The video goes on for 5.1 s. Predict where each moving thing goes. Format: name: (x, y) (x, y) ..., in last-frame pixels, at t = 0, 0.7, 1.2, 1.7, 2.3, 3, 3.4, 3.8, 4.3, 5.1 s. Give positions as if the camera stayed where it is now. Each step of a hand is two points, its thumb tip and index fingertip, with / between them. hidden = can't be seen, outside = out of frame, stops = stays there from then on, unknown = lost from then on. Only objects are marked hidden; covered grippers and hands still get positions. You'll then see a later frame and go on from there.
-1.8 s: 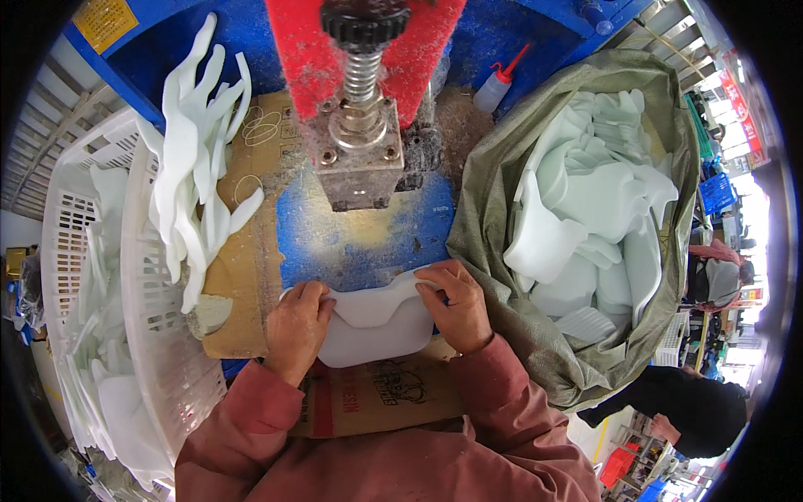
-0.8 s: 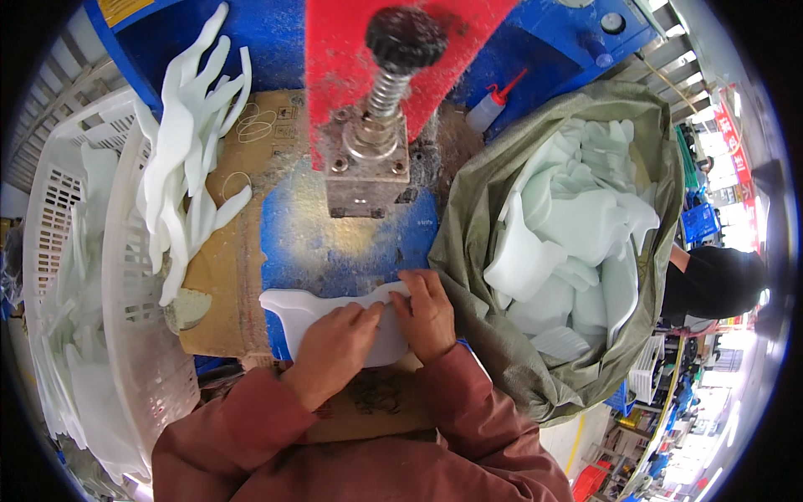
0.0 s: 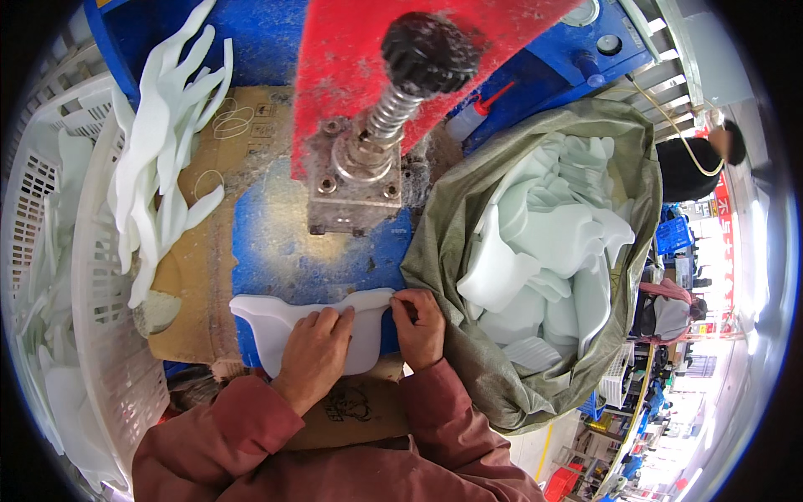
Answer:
white foam panel with padded edge strip: (316, 328) (315, 330) (327, 333) (325, 367) (315, 397) hidden (26, 260) (23, 268) hidden hidden
white contoured foam panel: (496, 270) (496, 270) (496, 270) (496, 270) (496, 270) (496, 270) (496, 270) (496, 270) (478, 268) (483, 331)
left hand: (345, 338)/(349, 310) (345, 334)/(350, 315) (351, 317)/(357, 299) (342, 318)/(338, 287) (307, 338)/(314, 306) unknown
right hand: (394, 301)/(397, 297) (390, 295)/(395, 291) (397, 280)/(395, 272) (401, 315)/(399, 298) (394, 327)/(394, 302) (367, 345)/(360, 322) (404, 352)/(398, 335) (486, 278)/(496, 258) (448, 304)/(478, 263) (493, 343)/(500, 319)

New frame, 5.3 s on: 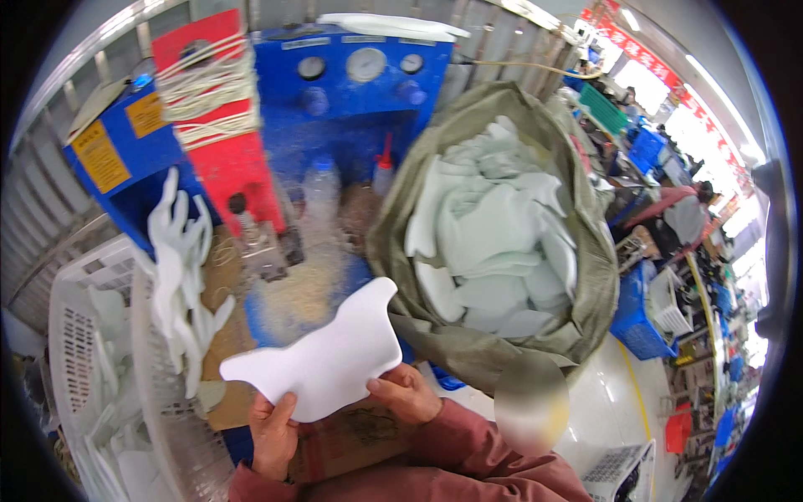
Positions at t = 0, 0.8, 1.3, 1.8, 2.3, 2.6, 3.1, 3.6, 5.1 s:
white contoured foam panel: (324, 361) (232, 358) (229, 357) (230, 358) (230, 358) (230, 357) (244, 352) (252, 339) (288, 314)
left hand: (291, 398)/(282, 365) (216, 387)/(196, 352) (210, 386)/(191, 351) (211, 386)/(192, 352) (210, 386)/(191, 352) (211, 385)/(193, 352) (221, 378)/(205, 344) (229, 364)/(215, 329) (256, 334)/(249, 302)
right hand: (371, 379)/(356, 352) (294, 319)/(298, 327) (286, 315)/(288, 322) (287, 315)/(282, 313) (286, 313)/(282, 316) (288, 314)/(287, 320) (304, 310)/(299, 306) (317, 300)/(313, 295) (354, 278)/(349, 276)

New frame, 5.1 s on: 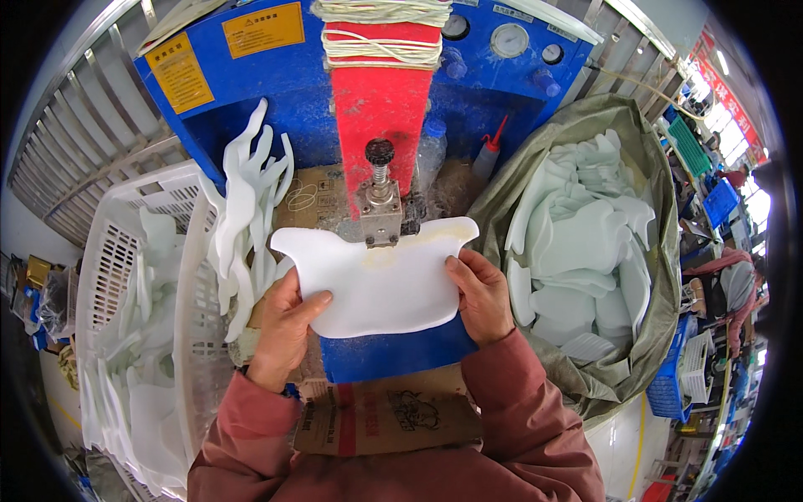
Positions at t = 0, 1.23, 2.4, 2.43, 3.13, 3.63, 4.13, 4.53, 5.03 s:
white contoured foam panel: (379, 286) (440, 306) (380, 353) stops
narrow wavy white foam strip: hidden hidden hidden hidden hidden hidden (239, 217) (218, 223) (337, 377)
left hand: (329, 296)/(327, 259) (397, 310)/(387, 263) (339, 362)/(335, 345) (338, 362)/(335, 345) (241, 305)/(214, 284) (229, 244)/(221, 218) (242, 238)/(236, 224) (231, 230)/(219, 212) (323, 394)/(327, 370)
right hand: (450, 259)/(443, 255) (510, 293)/(503, 284) (504, 321)/(511, 307) (519, 309)/(528, 291) (508, 317)/(510, 298) (487, 331)/(489, 315) (485, 323)/(482, 309) (479, 318)/(477, 305) (368, 401)/(341, 373)

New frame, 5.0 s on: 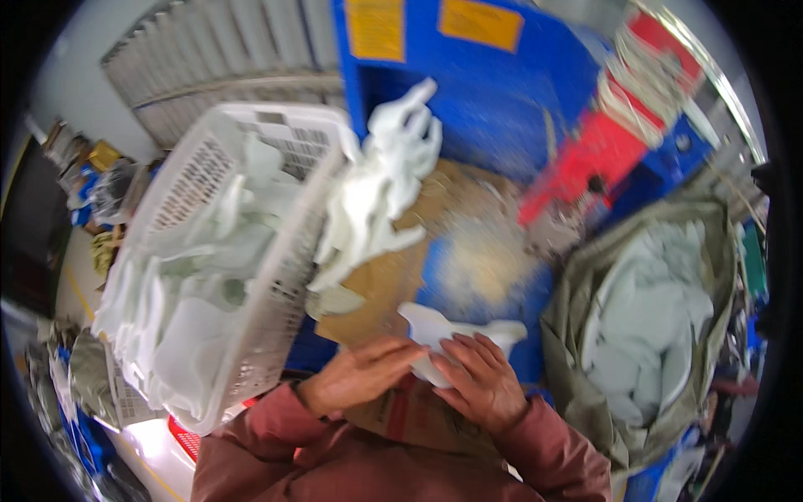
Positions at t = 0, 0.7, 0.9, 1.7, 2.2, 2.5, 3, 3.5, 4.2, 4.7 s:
narrow wavy white foam strip: (427, 359) (461, 358) (462, 350) (458, 340) (458, 339) (457, 340) (460, 338) stops
left hand: (404, 371)/(423, 350) (402, 344)/(404, 322) (396, 333)/(400, 317) (398, 317)/(401, 307) (399, 311)/(397, 306) (398, 310)/(394, 305) (437, 326)/(440, 314) (433, 328)/(436, 322) (433, 329)/(435, 326) (473, 347)/(481, 335)
right hand: (442, 391)/(435, 356) (461, 388)/(459, 349) (460, 377)/(458, 341) (451, 362)/(451, 330) (451, 358)/(450, 329) (450, 354)/(449, 330) (454, 350)/(453, 332) (502, 341)/(505, 331) (495, 333)/(497, 323) (509, 337)/(515, 323)

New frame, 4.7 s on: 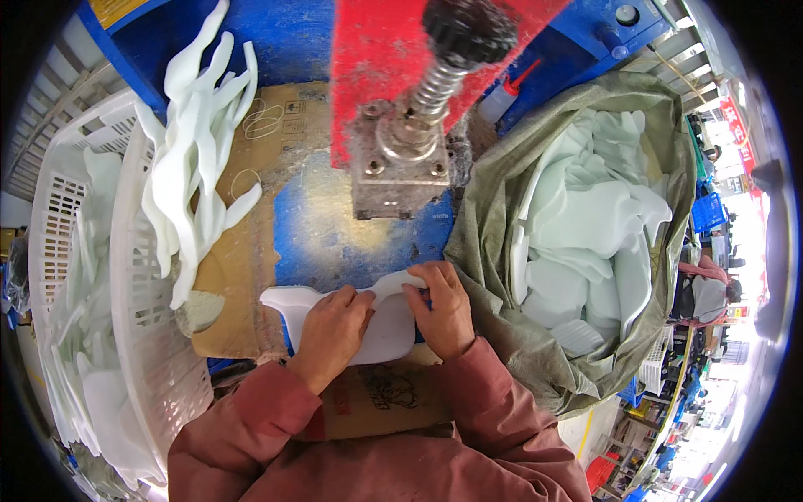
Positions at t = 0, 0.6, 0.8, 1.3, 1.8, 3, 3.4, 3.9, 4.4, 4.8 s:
white contoured foam panel: (355, 326) (354, 324) (353, 324) (353, 323) (378, 309) (266, 381) (129, 259) (89, 255) hidden hidden
narrow wavy white foam strip: (351, 301) (350, 302) (349, 301) (349, 301) (371, 291) (267, 374) (119, 245) hidden hidden hidden
white contoured foam panel: (518, 266) (518, 266) (518, 266) (518, 266) (518, 266) (518, 266) (518, 266) (516, 245) (615, 285) (337, 351)
left hand: (369, 313)/(373, 296) (366, 317)/(370, 299) (367, 316)/(370, 298) (366, 315)/(369, 300) (381, 300)/(381, 284) (245, 376)/(241, 365) (109, 298)/(96, 274) (73, 274)/(62, 247) (112, 288)/(98, 257) (258, 355)/(264, 315)
right hand: (411, 288)/(413, 270) (420, 281)/(427, 277) (420, 278)/(425, 275) (420, 275)/(431, 273) (435, 267)/(439, 265) (332, 397)/(315, 376) (454, 301)/(461, 273) (505, 265)/(512, 249) (637, 312)/(646, 294) (422, 328)/(412, 297)

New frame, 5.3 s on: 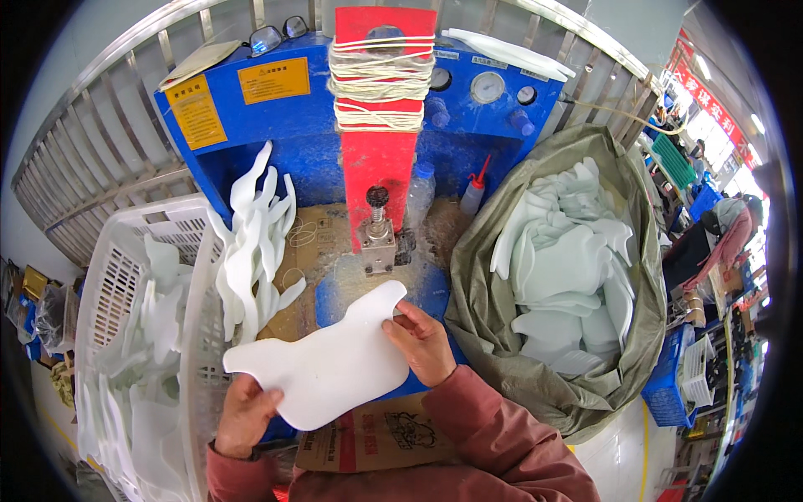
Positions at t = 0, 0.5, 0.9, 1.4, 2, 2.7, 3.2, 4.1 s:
white contoured foam panel: (329, 368) (304, 348) (319, 342) (339, 331) (366, 322) (377, 305) (389, 310) (421, 324)
left hand: (277, 386)/(275, 358) (253, 359)/(247, 324) (265, 350)/(262, 318) (283, 337)/(282, 310) (313, 325)/(315, 306) (326, 306)/(327, 291) (337, 313)/(338, 289) (373, 325)/(369, 305)
right hand: (386, 328)/(382, 306) (364, 317)/(358, 298) (377, 310)/(371, 293) (397, 303)/(394, 290) (427, 296)/(423, 285) (439, 279)/(433, 268) (453, 289)/(447, 278) (487, 305)/(481, 291)

